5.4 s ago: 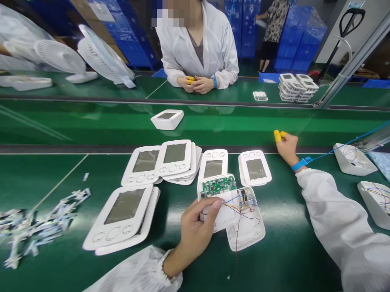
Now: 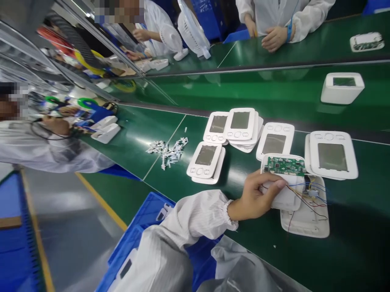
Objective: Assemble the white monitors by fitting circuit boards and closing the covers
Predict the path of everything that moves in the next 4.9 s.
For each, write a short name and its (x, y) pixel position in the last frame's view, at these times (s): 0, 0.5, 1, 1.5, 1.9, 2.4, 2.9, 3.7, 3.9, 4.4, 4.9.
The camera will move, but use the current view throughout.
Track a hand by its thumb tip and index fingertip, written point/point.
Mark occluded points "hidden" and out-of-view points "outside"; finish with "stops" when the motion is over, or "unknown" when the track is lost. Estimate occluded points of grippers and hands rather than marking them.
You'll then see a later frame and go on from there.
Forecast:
white monitor front cover with circuit board: (283, 182) (279, 179) (277, 178) (274, 176) (276, 180) (276, 184) (277, 183) (283, 185) stops
left hand: (286, 182)/(288, 186) (284, 182)/(288, 187) (283, 182)/(286, 188) (275, 175)/(283, 169) (275, 178)/(261, 152) (273, 175)/(267, 158) (276, 180)/(264, 185) (281, 185)/(283, 165) (283, 187)/(286, 167) (282, 187)/(288, 168) (283, 185)/(289, 166)

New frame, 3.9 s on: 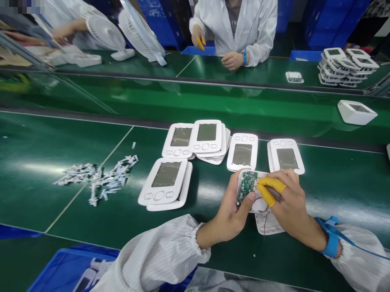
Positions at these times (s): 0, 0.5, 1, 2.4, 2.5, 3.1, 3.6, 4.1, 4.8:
white monitor front cover with circuit board: (255, 191) (255, 192) (255, 190) (254, 183) (254, 183) (253, 208) (255, 208) (259, 221) (262, 211)
left hand: (255, 192)/(255, 174) (254, 193)/(257, 174) (255, 191)/(258, 172) (252, 179)/(251, 161) (251, 179)/(250, 161) (250, 192)/(263, 193) (251, 190)/(258, 197) (261, 205)/(265, 214) (268, 206)/(271, 210)
right hand: (263, 183)/(260, 185) (263, 184)/(260, 186) (262, 181)/(258, 184) (274, 230)/(262, 226) (279, 229)/(263, 225) (280, 208)/(273, 199) (280, 215)/(273, 206) (278, 205)/(271, 201) (276, 210)/(271, 214)

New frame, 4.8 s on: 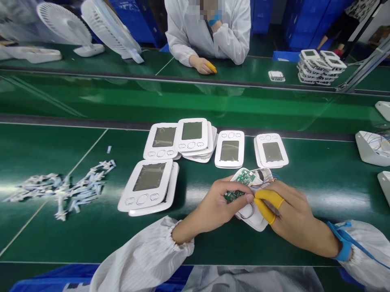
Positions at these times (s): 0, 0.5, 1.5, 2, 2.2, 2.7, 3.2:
white monitor front cover with circuit board: (249, 201) (252, 196) (253, 192) (256, 200) (256, 202) (257, 200) (252, 193)
left hand: (254, 195)/(258, 199) (247, 188)/(247, 165) (247, 190)/(242, 168) (250, 195)/(258, 194) (252, 199)/(257, 200) (252, 194)/(254, 199) (243, 190)/(240, 168)
right hand: (262, 199)/(258, 202) (263, 190)/(258, 190) (263, 192)/(259, 193) (268, 198)/(260, 194) (267, 200)/(264, 195) (263, 197)/(266, 206) (260, 190)/(261, 197)

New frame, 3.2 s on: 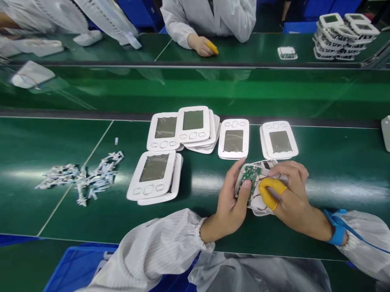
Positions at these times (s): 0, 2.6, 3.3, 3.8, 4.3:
white monitor front cover with circuit board: (257, 187) (260, 189) (321, 176) (320, 197) (286, 186)
left hand: (248, 183)/(244, 160) (261, 199)/(249, 153) (334, 216)/(343, 205) (299, 188)/(297, 173) (271, 178)/(275, 184)
right hand: (266, 184)/(268, 191) (269, 188)/(267, 185) (317, 224)/(291, 135) (313, 252)/(299, 138) (285, 219)/(271, 154)

